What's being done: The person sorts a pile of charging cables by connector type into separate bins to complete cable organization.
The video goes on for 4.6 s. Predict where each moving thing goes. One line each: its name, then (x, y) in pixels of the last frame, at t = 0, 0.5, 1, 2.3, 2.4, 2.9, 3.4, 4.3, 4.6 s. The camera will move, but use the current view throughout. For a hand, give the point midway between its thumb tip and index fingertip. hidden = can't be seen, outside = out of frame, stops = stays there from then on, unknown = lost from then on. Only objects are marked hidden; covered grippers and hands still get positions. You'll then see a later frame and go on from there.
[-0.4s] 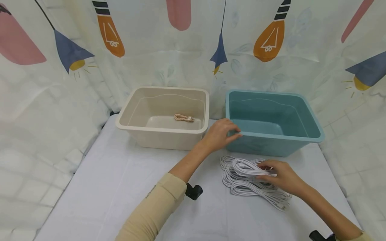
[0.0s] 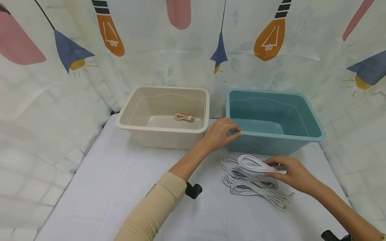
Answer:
coiled white charging cable: (270, 169) (279, 161) (283, 147) (279, 112) (278, 111) (278, 103) (275, 109) (258, 128) (258, 128)
right hand: (261, 172) (270, 164) (277, 150) (272, 114) (272, 112) (271, 103) (275, 96) (275, 105) (276, 117)

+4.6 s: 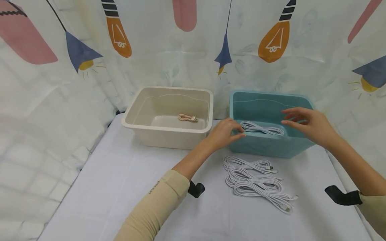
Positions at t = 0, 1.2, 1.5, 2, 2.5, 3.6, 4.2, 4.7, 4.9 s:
coiled white charging cable: (264, 193) (264, 193) (264, 193) (264, 192) (265, 192) (276, 174) (283, 157) (290, 138) (292, 131)
right hand: (280, 118) (260, 168) (256, 180) (254, 195) (254, 196) (266, 175) (275, 159) (283, 139) (286, 131)

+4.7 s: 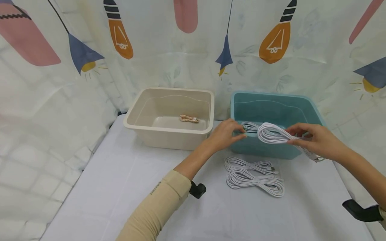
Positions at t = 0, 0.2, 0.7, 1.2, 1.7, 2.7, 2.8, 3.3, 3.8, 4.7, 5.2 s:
coiled white charging cable: (291, 139) (293, 132) (294, 118) (291, 109) (290, 104) (257, 131) stops
right hand: (285, 140) (287, 132) (288, 116) (287, 106) (288, 99) (287, 109) (287, 112) (282, 125) (275, 142) (260, 170) (254, 181)

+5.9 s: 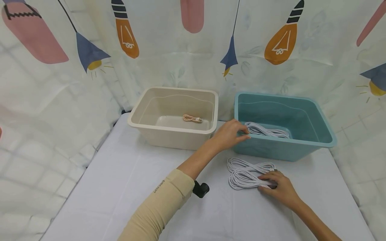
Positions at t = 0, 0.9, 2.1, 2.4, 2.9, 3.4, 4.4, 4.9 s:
coiled white charging cable: (262, 182) (269, 180) (287, 159) (292, 151) (298, 137) (300, 123) (296, 105) (273, 131)
right hand: (254, 185) (263, 183) (282, 163) (288, 155) (295, 140) (296, 125) (291, 104) (294, 100)

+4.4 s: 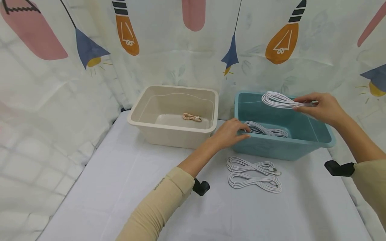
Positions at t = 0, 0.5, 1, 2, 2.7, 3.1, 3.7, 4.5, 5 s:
coiled white charging cable: (296, 104) (273, 130) stops
right hand: (292, 104) (295, 99) (297, 106) (296, 130) (284, 150) (272, 163) (259, 178) (252, 184) (254, 185)

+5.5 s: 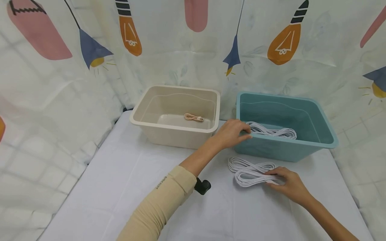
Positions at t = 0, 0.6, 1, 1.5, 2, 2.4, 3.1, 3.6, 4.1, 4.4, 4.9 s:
coiled white charging cable: (267, 178) (275, 173) (279, 168) (286, 158) (293, 144) (299, 133) (299, 118) (300, 110) (301, 105) (273, 131) (273, 131)
right hand: (262, 182) (271, 177) (276, 173) (283, 162) (293, 147) (300, 136) (298, 119) (300, 110) (300, 105) (299, 103) (299, 109)

